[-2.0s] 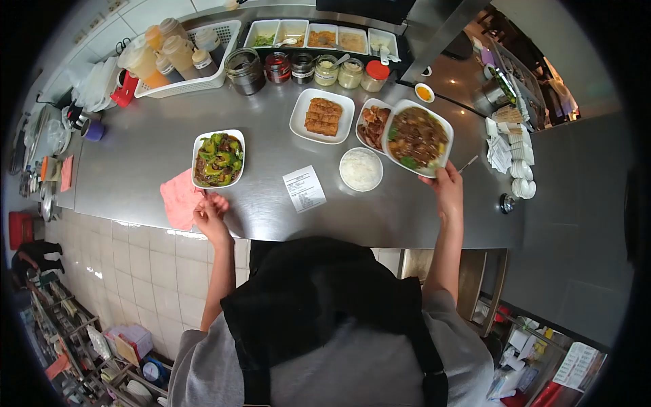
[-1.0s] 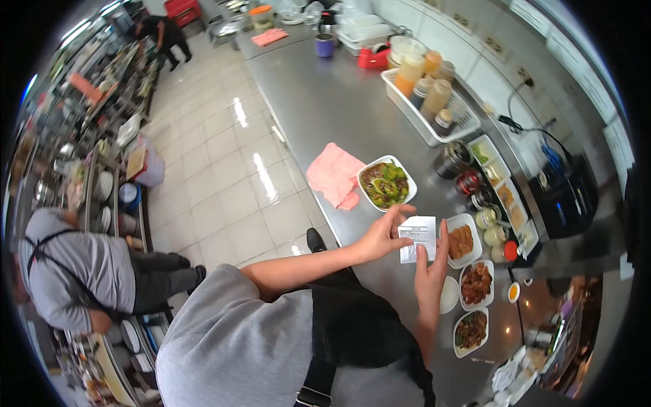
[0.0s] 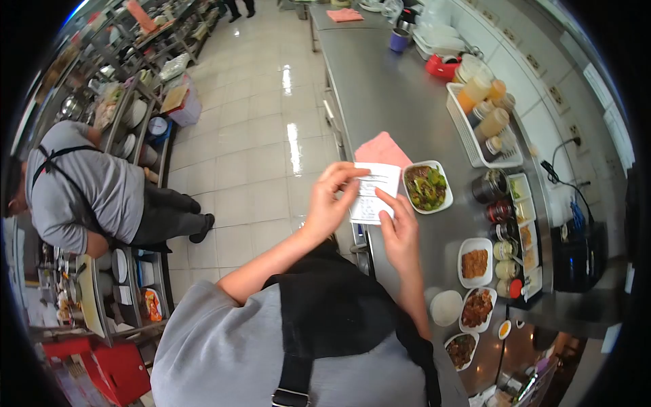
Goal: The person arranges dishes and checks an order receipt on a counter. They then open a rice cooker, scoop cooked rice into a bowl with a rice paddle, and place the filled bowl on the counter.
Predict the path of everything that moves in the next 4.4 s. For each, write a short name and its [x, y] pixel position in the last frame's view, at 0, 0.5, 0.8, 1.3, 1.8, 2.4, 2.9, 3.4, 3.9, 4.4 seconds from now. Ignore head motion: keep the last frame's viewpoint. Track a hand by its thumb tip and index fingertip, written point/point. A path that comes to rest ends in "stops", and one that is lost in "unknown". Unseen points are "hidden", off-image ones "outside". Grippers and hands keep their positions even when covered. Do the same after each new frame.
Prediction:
white dish of brown meat stir-fry: [461, 351] [461, 351] [461, 351] [461, 351] [461, 351] [471, 349] [480, 345] stops
white paper order receipt: [373, 193] [591, 234] hidden hidden hidden hidden hidden hidden hidden hidden
thin metal utensil: [457, 386] [457, 386] [457, 386] [457, 386] [457, 386] [457, 386] [464, 392] outside outside outside
left hand: [356, 183]/[366, 173] [372, 190]/[388, 177] [438, 231]/[454, 229] [471, 271]/[487, 272] [438, 276]/[452, 272] [461, 243]/[468, 237] [452, 247]/[458, 230] [425, 285]/[437, 271] [384, 329]/[383, 325] [355, 319]/[378, 322]
right hand: [383, 213]/[378, 192] [576, 251]/[588, 247] unknown

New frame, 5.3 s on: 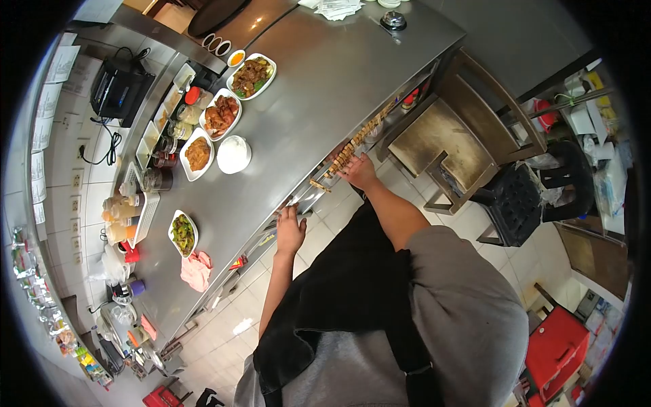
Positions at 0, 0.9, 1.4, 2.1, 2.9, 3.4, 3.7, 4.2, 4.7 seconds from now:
wooden clothespin: hidden hidden hidden [371, 141] [374, 109] [270, 64] [271, 70] stops
left hand: [304, 219]/[295, 204] [304, 222]/[296, 205] [304, 222]/[296, 204] [307, 220]/[296, 202] [307, 216]/[296, 202] [303, 207]/[295, 205] [299, 203]/[293, 203] [237, 187]/[245, 185] [203, 172]/[222, 162]
right hand: [361, 151]/[342, 151] [386, 130]/[367, 128] [388, 133]/[381, 142] [377, 140]/[376, 138] [378, 101]/[371, 101] [277, 55]/[270, 54] [275, 62]/[271, 62] [248, 96]/[245, 89] [248, 135]/[245, 139]

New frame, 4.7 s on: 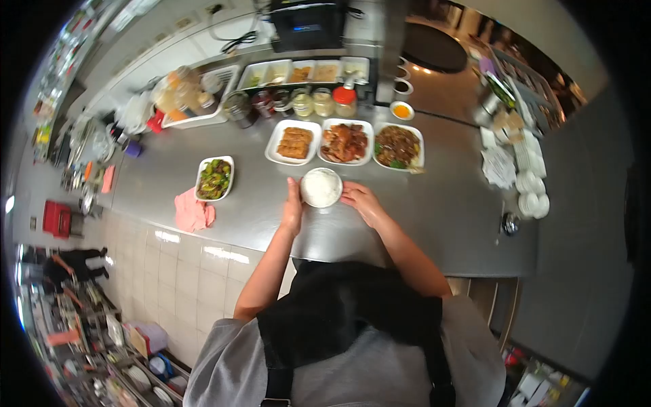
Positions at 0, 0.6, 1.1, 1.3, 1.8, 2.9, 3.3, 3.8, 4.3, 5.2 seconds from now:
white dish of broccoli stir-fry: [215, 178] [215, 178] [215, 178] [215, 178] [215, 178] [215, 178] [216, 178] [194, 155] stops
white bowl of rice: [321, 187] [307, 198] [306, 198] [306, 198] [306, 198] [306, 198] [306, 198] [306, 198] [306, 197] [401, 188]
pink cleaning cloth: [193, 211] [193, 211] [193, 211] [193, 211] [193, 211] [229, 225] [226, 225] [214, 225] [229, 221] [224, 213]
left hand: [290, 177]/[307, 178] [271, 195]/[288, 192] [213, 229]/[227, 220] [189, 249]/[203, 241] [181, 228]/[179, 224] [205, 206]/[205, 202] [204, 193]/[207, 190] [181, 172]/[187, 171] [233, 224]/[226, 208] [273, 154]/[276, 157]
right hand: [348, 187]/[341, 183] [333, 190]/[330, 189] [270, 143]/[269, 141] [336, 62]/[336, 61] [349, 76]/[355, 68] [242, 223]/[241, 221] [244, 222]/[243, 221] [243, 227]/[241, 222] [289, 217]/[296, 171] [378, 205]/[420, 179]

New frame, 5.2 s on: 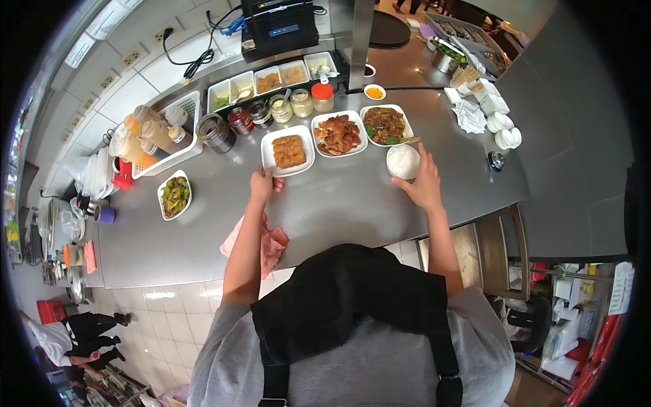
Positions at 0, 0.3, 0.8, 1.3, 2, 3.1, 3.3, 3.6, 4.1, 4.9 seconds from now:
white plate of fried rolls: [288, 151] [316, 189] [363, 173] [358, 173] [358, 173] [358, 173] [358, 173] [358, 173] [358, 173] hidden
pink cleaning cloth: [259, 247] [259, 247] [259, 247] [259, 247] [259, 247] [237, 237] [239, 235] [232, 232] [226, 234] hidden
left hand: [270, 167]/[272, 170] [297, 208]/[293, 204] [332, 190]/[329, 187] [272, 249]/[256, 232] unknown
right hand: [394, 181]/[423, 146] [413, 181]/[436, 157] [388, 173]/[393, 154] [274, 117]/[269, 117] outside [204, 216]/[203, 213] [252, 248]/[238, 237] [246, 243]/[233, 236] [219, 314]/[211, 311] [126, 313]/[125, 309]

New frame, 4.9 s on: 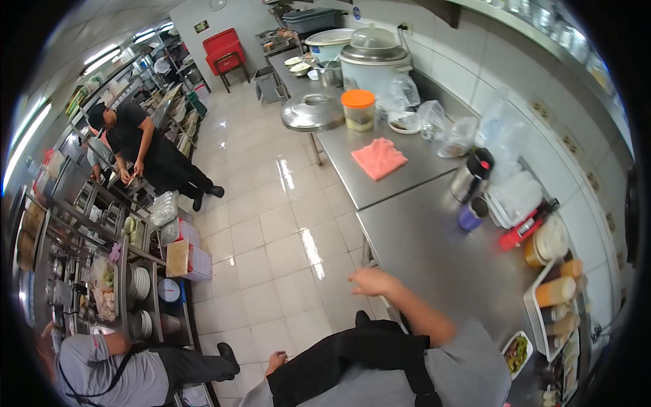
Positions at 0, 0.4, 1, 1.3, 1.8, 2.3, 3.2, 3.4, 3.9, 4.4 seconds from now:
large steel rice cooker lid: [313, 111] [313, 111] [313, 111] [310, 109] [273, 46] [349, 27] [335, 33] [332, 36] [334, 43] [326, 37]
left hand: [285, 353]/[285, 351] [262, 324]/[263, 327] [245, 172]/[246, 173] [235, 203]/[234, 208] [233, 137]/[233, 138] [280, 52]/[283, 50] [306, 38]/[308, 37] [295, 37]/[296, 36] [297, 48]/[299, 47] [305, 58]/[307, 58]
right hand: [352, 294]/[352, 282] [281, 223]/[280, 214] [306, 108]/[311, 97] [311, 102]/[313, 97] [281, 40]/[280, 36] [352, 16]/[361, 15] [334, 25]/[335, 23] [332, 28]/[333, 26] [333, 35]/[333, 37] [322, 29]/[327, 30]

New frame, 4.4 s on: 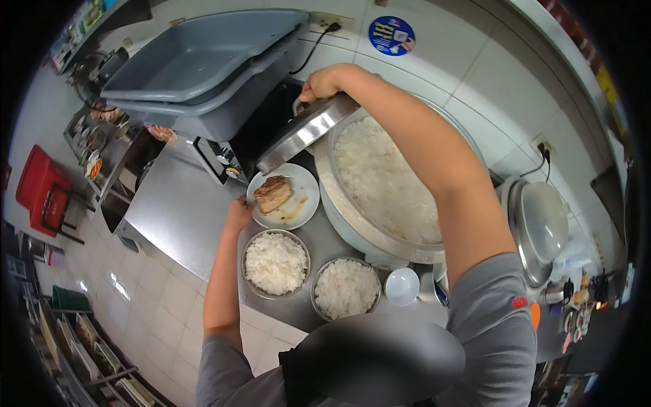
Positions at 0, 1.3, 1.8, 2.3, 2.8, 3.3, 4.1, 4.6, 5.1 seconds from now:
large steel rice cooker lid: [310, 127] [350, 118] stops
translucent plastic bowl: [542, 219] [559, 324] [485, 330] stops
steel rice cooker lid with white handle: [525, 232] [525, 232] [525, 232] [526, 236] [528, 209] [486, 178] [495, 182] stops
small empty white bowl: [402, 286] [402, 286] [402, 286] [393, 282] [392, 305] [386, 328] [443, 320] [448, 329] hidden
white plastic rice paddle: [470, 286] [470, 286] [470, 286] [470, 286] [470, 286] [470, 286] [490, 290] [543, 204] [554, 205]
left hand: [252, 202]/[246, 195] [455, 315]/[453, 311] [435, 305]/[432, 301] [397, 291]/[388, 298] [392, 321]/[387, 310] [391, 348]/[383, 323] [439, 325]/[449, 297] [437, 336]/[449, 305] unknown
right hand: [300, 102]/[304, 97] [578, 322]/[582, 323] [499, 333]/[505, 327] [563, 242]/[564, 240] [563, 216]/[562, 215] [515, 176]/[517, 169] [489, 312]/[488, 301] [550, 209]/[546, 207] [540, 212]/[537, 212]

